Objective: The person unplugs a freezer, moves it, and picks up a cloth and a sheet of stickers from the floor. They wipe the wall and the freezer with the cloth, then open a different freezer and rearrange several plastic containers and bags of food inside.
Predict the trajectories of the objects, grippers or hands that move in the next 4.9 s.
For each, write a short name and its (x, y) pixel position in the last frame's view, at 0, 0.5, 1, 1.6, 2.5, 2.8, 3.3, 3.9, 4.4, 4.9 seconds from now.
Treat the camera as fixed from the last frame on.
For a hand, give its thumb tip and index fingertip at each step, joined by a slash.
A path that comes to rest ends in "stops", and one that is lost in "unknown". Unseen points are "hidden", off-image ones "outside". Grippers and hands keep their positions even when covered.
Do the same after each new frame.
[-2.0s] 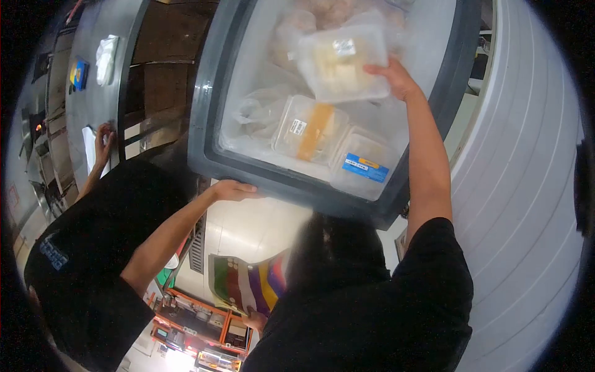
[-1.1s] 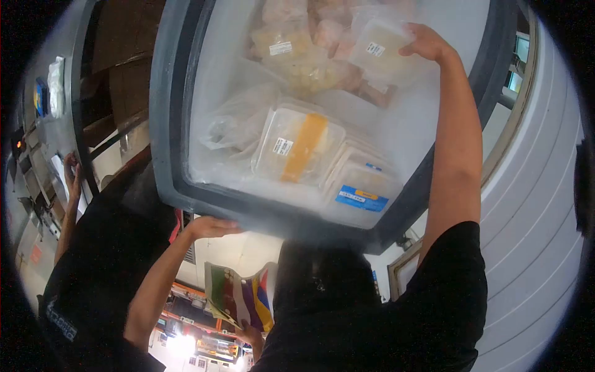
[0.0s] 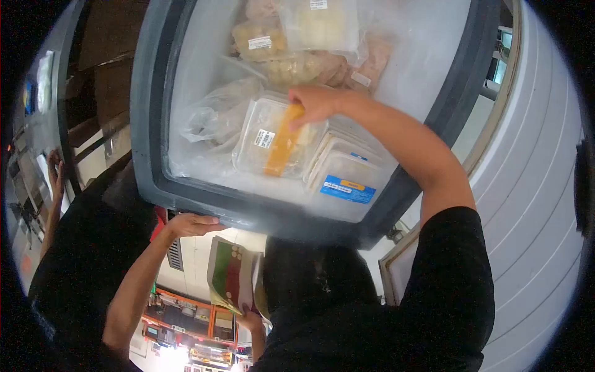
clear container with yellow tape: (280, 139) (274, 143) (304, 60) (276, 140) (273, 143) (281, 117) (345, 45) (371, 33) (376, 38) (363, 36)
clear container of pale food with white label: hidden hidden (278, 128) (278, 128) (231, 128) (226, 126) (294, 54) (308, 17) (330, 9) (317, 12)
colorful striped sticker sheet: (235, 277) (240, 274) (237, 279) (237, 277) (240, 264) (239, 266) (235, 267) (244, 269) (248, 265) (233, 276)
left hand: (245, 301)/(235, 300) (247, 301)/(237, 298) (243, 301)/(239, 300) (244, 301)/(236, 299) (205, 214)/(222, 217) (202, 215)/(220, 219) (203, 210)/(221, 213) (202, 210)/(219, 219) (200, 219)/(214, 217) (208, 264)/(205, 260)
right hand: (295, 124)/(294, 101) (292, 138)/(288, 112) (323, 51)/(315, 34) (285, 125)/(280, 98) (285, 125)/(262, 95) (301, 91)/(286, 83) (383, 8)/outside (409, 35)/(390, 11) (424, 49)/(403, 18) (412, 38)/(382, 8)

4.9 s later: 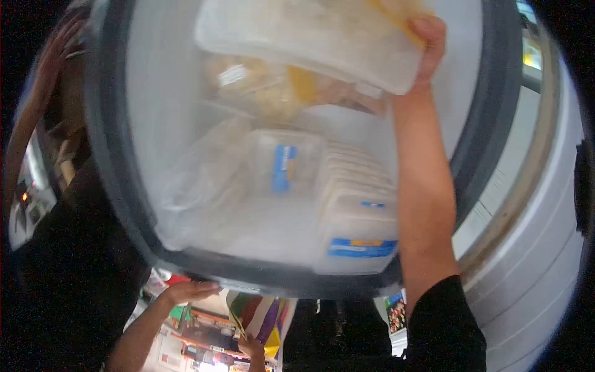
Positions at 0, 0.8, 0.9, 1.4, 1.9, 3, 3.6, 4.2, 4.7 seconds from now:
clear container with yellow tape: (339, 37) (420, 133) (421, 179) (361, 232) (426, 253) (362, 270) (434, 289) (466, 252) (433, 235)
clear container of pale food with white label: (237, 26) (289, 104) (287, 139) (273, 200) (342, 197) (292, 215) (370, 228) (393, 186) (338, 168)
colorful striped sticker sheet: (258, 319) (255, 296) (255, 297) (251, 298) (253, 298) (259, 295) (257, 292) (259, 288) (262, 287)
left hand: (231, 309)/(227, 305) (252, 318)/(244, 312) (252, 318)/(243, 311) (258, 319)/(250, 313) (256, 319)/(250, 314) (257, 313)/(256, 308) (255, 311)/(255, 307) (258, 308)/(255, 303) (263, 308)/(257, 302)
right hand: (419, 21)/outside (462, 206)/(433, 123) (446, 242)/(421, 165) (408, 282)/(382, 232) (444, 302)/(447, 248) (397, 317)/(364, 268) (426, 320)/(420, 286) (445, 302)/(460, 268) (443, 302)/(434, 217)

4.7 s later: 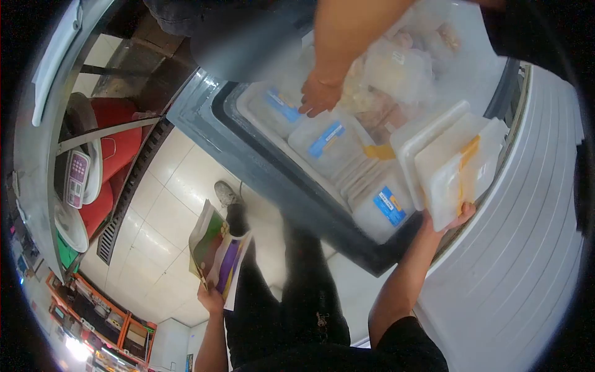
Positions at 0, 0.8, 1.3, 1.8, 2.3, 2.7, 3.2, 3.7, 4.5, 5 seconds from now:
clear container with yellow tape: (462, 170) (341, 139) (340, 145) (343, 145) (344, 146) (409, 91) (410, 99) (408, 104) (348, 142) (345, 151)
clear container of pale food with white label: (420, 139) (305, 130) (311, 119) (334, 139) (334, 139) (334, 139) (334, 139) (334, 139) (334, 139) hidden
colorful striped sticker sheet: (218, 253) (226, 256) (228, 253) (226, 252) (226, 252) (226, 254) (225, 252) (228, 255) (234, 255) (237, 253)
left hand: (210, 280)/(205, 270) (216, 278)/(215, 271) (218, 273)/(216, 268) (216, 274)/(211, 266) (217, 271)/(212, 266) (218, 273)/(214, 266) (221, 272)/(214, 265) (214, 270)/(207, 263) (220, 266)/(215, 256) (219, 266)/(216, 258)
right hand: (467, 205)/(460, 167) (371, 118)/(353, 107) (355, 132)/(360, 115) (352, 133)/(358, 113) (354, 136)/(346, 113) (440, 89)/(425, 82) (439, 97)/(425, 90) (438, 100)/(425, 94) (361, 121)/(360, 118) (366, 141)/(357, 112)

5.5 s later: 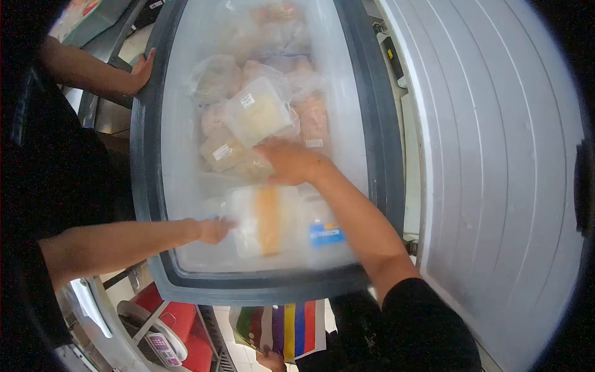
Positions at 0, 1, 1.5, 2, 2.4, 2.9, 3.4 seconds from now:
flat clear container with blue label: (327, 232) (333, 230) (336, 243) (333, 218) (331, 228) stops
left hand: (268, 346)/(260, 340) (239, 290)/(241, 283) (232, 237)/(240, 237) (261, 334)/(257, 328) (262, 332)/(257, 324) (263, 331)/(258, 324) (258, 335)/(256, 329)
right hand: (277, 177)/(258, 145) (344, 222)/(348, 200) (348, 242)/(351, 220) (346, 194)/(348, 185) (343, 187)/(347, 186) (360, 193)/(363, 188) (357, 224)/(361, 218)

